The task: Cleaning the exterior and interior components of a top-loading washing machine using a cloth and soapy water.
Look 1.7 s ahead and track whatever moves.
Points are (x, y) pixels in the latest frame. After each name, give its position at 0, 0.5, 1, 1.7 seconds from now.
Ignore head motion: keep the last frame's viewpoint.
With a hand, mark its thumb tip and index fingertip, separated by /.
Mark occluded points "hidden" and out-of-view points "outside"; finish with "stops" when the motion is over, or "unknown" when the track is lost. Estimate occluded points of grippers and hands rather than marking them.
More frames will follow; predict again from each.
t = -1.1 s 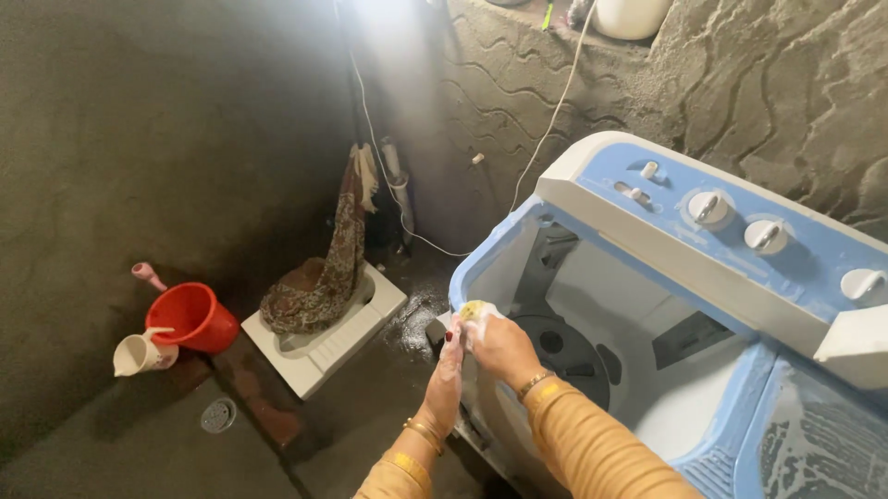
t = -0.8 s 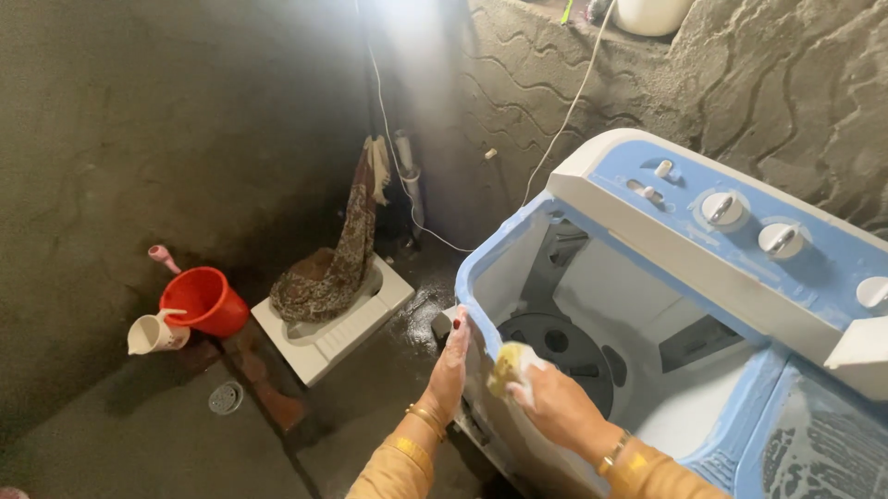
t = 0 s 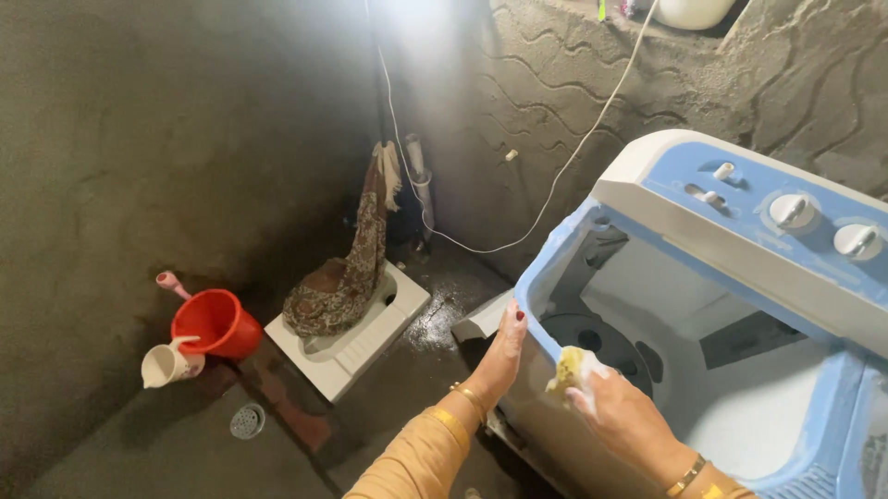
soapy yellow scrubbing cloth: (573, 373) (530, 302) (530, 314) (538, 271)
left hand: (520, 315)/(520, 292) (505, 305)/(519, 292) (499, 305)/(518, 306) (497, 281)/(519, 280)
right hand: (569, 394)/(577, 377) (522, 326)/(539, 319) (516, 331)/(536, 325) (521, 298)/(529, 277)

